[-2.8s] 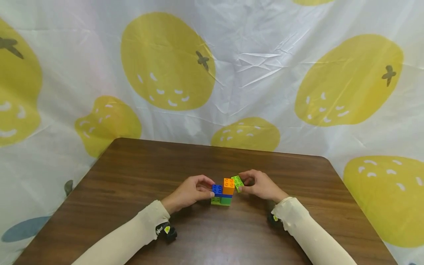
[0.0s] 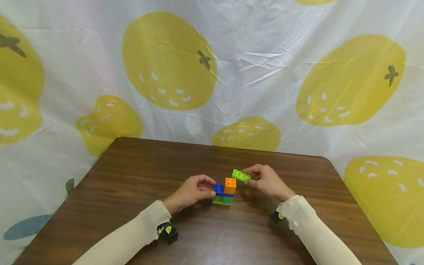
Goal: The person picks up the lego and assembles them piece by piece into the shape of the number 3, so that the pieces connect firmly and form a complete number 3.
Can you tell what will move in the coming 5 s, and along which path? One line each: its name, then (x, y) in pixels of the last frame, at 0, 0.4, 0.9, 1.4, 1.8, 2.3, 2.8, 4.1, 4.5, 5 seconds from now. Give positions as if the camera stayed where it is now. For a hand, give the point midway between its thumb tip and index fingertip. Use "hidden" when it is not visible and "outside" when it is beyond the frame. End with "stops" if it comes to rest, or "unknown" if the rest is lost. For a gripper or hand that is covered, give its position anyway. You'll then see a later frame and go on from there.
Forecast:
lime green flat lego brick: (241, 175) (242, 173) (242, 171) (239, 172) (233, 174) (228, 175) (226, 178) stops
right hand: (244, 175) (245, 173) (245, 171) (241, 172) (237, 174) (232, 175) (230, 177) stops

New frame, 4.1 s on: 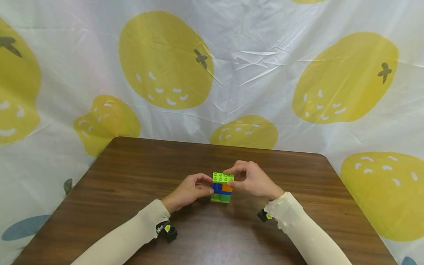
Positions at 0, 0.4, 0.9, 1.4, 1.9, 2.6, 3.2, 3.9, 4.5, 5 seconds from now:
right hand: (226, 177) (226, 177) (227, 177) (227, 181) (228, 184) (230, 186) (231, 184) stops

